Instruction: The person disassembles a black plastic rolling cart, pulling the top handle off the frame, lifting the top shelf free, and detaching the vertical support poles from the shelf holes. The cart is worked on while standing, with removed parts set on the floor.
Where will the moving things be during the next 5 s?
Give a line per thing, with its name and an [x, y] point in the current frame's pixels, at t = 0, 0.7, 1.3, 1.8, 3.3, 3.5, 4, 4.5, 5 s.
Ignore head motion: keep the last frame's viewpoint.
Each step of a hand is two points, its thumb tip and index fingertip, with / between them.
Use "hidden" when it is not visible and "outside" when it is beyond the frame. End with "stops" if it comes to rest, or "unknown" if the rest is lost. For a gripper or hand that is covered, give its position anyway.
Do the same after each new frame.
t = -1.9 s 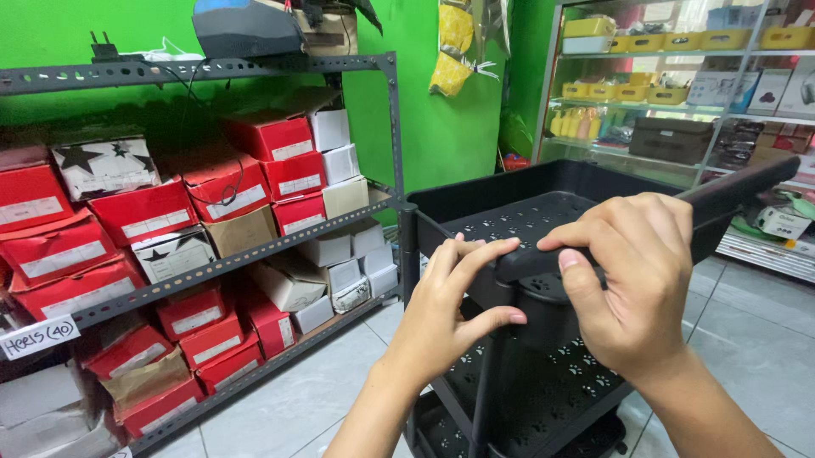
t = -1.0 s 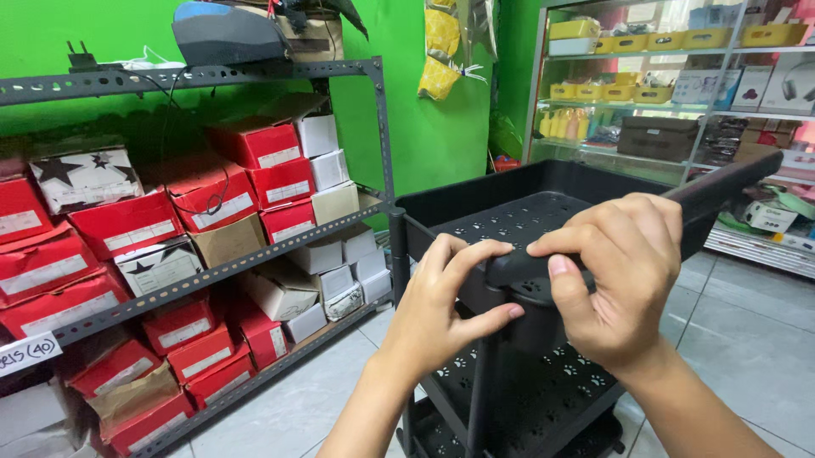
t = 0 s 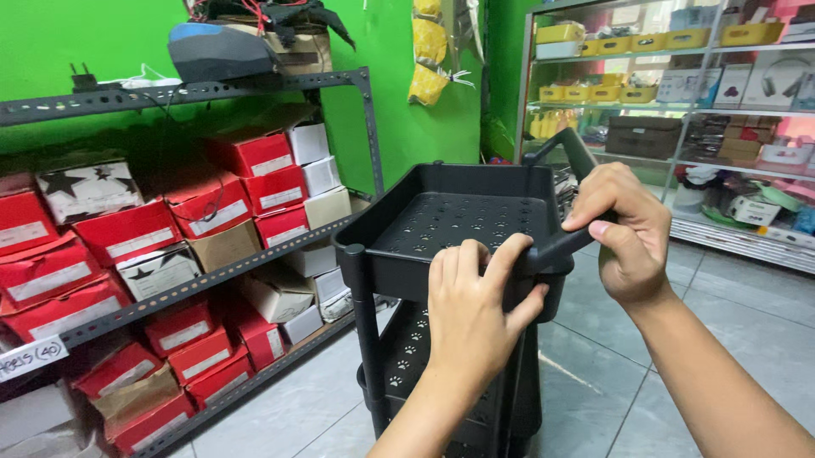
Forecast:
black plastic rolling cart: [452, 286] [458, 281] [455, 274] [455, 269] [508, 289] [499, 289] [497, 279] [508, 269] [506, 273]
left hand: [541, 289]/[523, 240] [521, 312]/[512, 218] [539, 313]/[530, 225] [538, 313]/[526, 235] [516, 270]/[487, 259] [491, 254]/[466, 243] [441, 281]/[409, 262] [546, 278]/[497, 274] [508, 270]/[492, 232]
right hand: [595, 233]/[576, 229] [513, 292]/[537, 234] [515, 285]/[540, 241] [516, 278]/[536, 247] [574, 260]/[595, 221] [533, 285]/[548, 229] [462, 273]/[470, 261] [546, 260]/[549, 257] [584, 232]/[571, 241]

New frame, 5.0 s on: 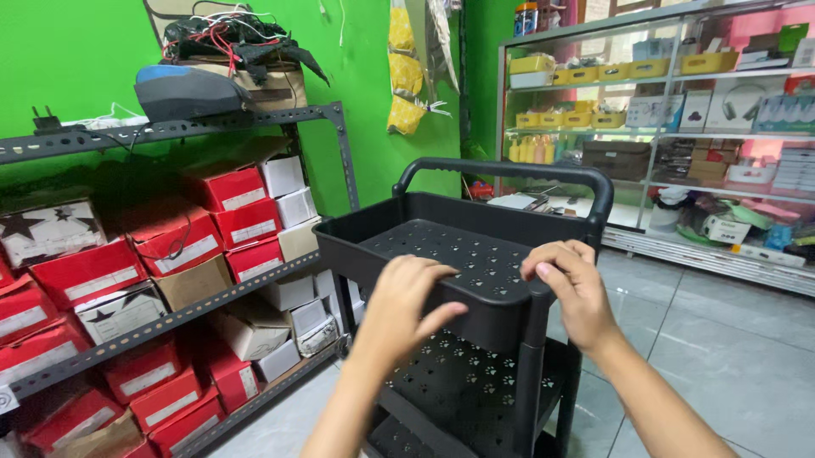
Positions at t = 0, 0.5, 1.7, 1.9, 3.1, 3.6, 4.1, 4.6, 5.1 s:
black plastic rolling cart: [465, 312] [440, 302] [446, 310] stops
left hand: [465, 310]/[448, 271] [385, 274]/[366, 253] [396, 306]/[394, 268] [376, 321]/[374, 273] [342, 321]/[312, 279] [351, 310]/[314, 275] [422, 312]/[408, 264] [434, 317]/[400, 274] [422, 311]/[386, 273]
right hand: [539, 267]/[529, 276] [444, 311]/[449, 278] [543, 284]/[558, 269] [542, 287]/[551, 265] [548, 297]/[569, 257] [546, 300]/[570, 255] [514, 304]/[533, 247] [514, 308]/[529, 265] [503, 313]/[514, 272]

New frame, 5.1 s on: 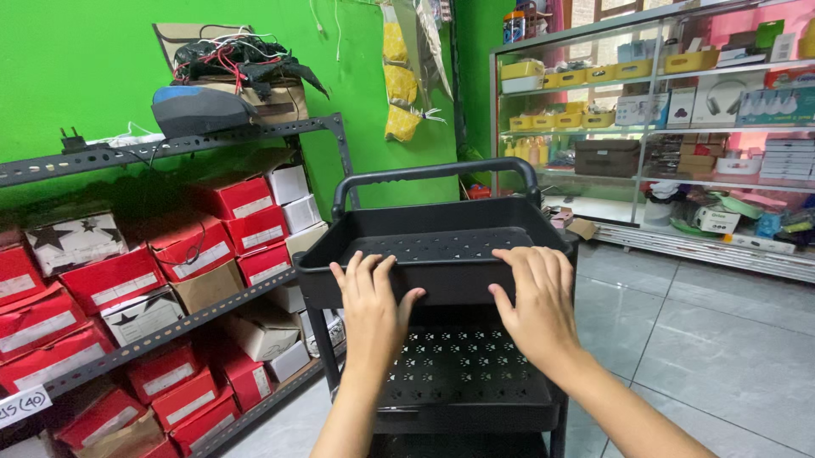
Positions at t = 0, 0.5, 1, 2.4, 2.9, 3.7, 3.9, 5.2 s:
black plastic rolling cart: [439, 293] [432, 291] [425, 293] [442, 296] [447, 296] [438, 305] [437, 304] [428, 307]
left hand: [420, 291]/[387, 257] [411, 294]/[382, 253] [498, 308]/[459, 256] [428, 303]/[403, 260] [472, 309]/[420, 287] [381, 318]/[345, 291] [390, 311]/[363, 275] [516, 301]/[476, 292]
right hand: [492, 288]/[499, 251] [490, 290]/[488, 257] [533, 307]/[539, 269] [427, 329]/[430, 276] [478, 295]/[496, 268] [405, 311]/[434, 287] [424, 303]/[429, 278] [531, 259]/[505, 271]

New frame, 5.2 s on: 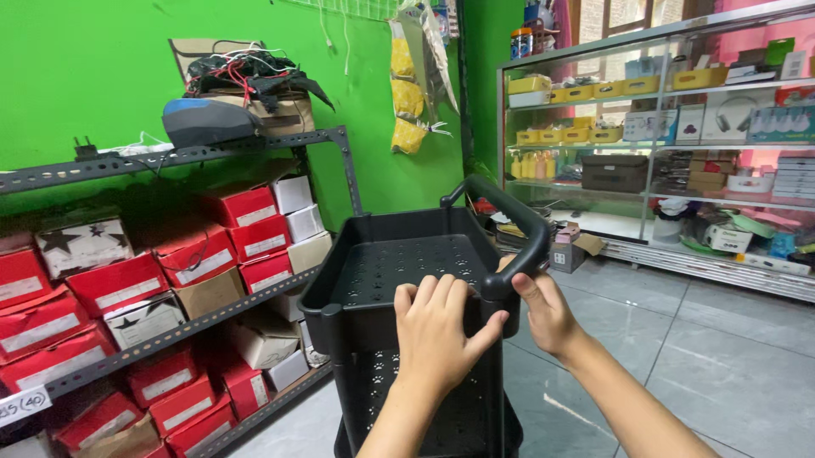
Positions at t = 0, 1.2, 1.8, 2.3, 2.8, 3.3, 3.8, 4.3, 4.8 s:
black plastic rolling cart: [418, 318] [414, 318] [406, 319] [403, 318] [406, 316] [402, 317] stops
left hand: [504, 315]/[465, 305] [503, 320]/[463, 302] [494, 319]/[462, 299] [508, 320]/[458, 302] [508, 325]/[459, 301] [500, 302]/[458, 305] [491, 304]/[453, 304] [483, 304]/[461, 298] [469, 300]/[450, 305]
right hand: [520, 273]/[496, 285] [516, 266]/[495, 275] [478, 316]/[476, 268] [497, 320]/[480, 273] [501, 313]/[479, 273] [502, 301]/[496, 255] [494, 295]/[546, 219] [507, 285]/[488, 290] [493, 287]/[478, 291]

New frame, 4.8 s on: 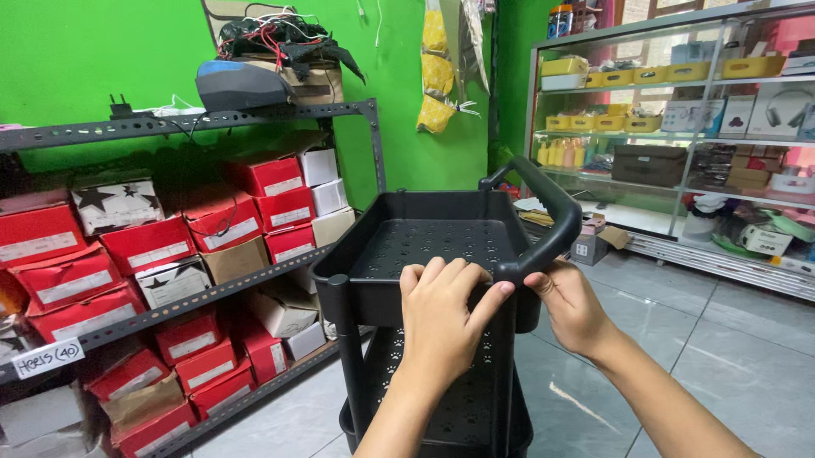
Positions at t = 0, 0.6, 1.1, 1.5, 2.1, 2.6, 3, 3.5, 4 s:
black plastic rolling cart: [430, 299] [424, 298] [447, 299] [436, 301] [442, 302] [449, 306] [443, 300] [443, 301] [431, 290]
left hand: [509, 286]/[487, 291] [505, 314]/[463, 297] [445, 310]/[419, 282] [515, 340]/[521, 324] [488, 302]/[493, 274] [409, 310]/[408, 293] [446, 300]/[445, 268] [491, 276]/[487, 254] [433, 276]/[423, 260]
right hand: [530, 275]/[511, 278] [519, 321]/[512, 265] [465, 325]/[493, 287] [516, 293]/[520, 244] [510, 279]/[519, 248] [443, 297]/[472, 263] [504, 270]/[518, 243] [546, 271]/[550, 251] [494, 287]/[494, 265]

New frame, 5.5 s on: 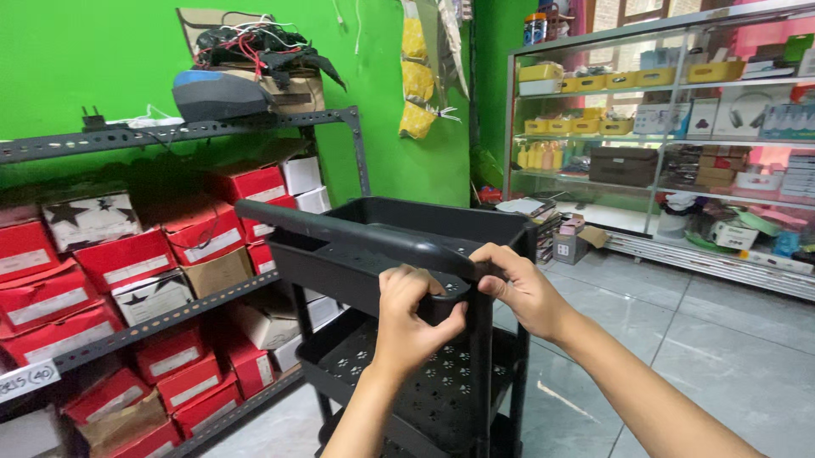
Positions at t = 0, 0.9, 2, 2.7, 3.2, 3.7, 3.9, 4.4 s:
black plastic rolling cart: [410, 312] [409, 315] [410, 316] [405, 312] [405, 312] [403, 315] [402, 318] [431, 322]
left hand: [461, 310]/[434, 300] [446, 315]/[417, 310] [396, 301]/[377, 279] [444, 299]/[413, 283] [472, 299]/[443, 280] [360, 287]/[345, 270] [363, 288]/[349, 273] [421, 298]/[408, 280]
right hand: [479, 286]/[467, 273] [469, 277]/[445, 274] [454, 312]/[477, 253] [497, 318]/[509, 259] [514, 319]/[553, 292] [415, 307]/[415, 265] [421, 312]/[420, 278] [481, 304]/[484, 276]

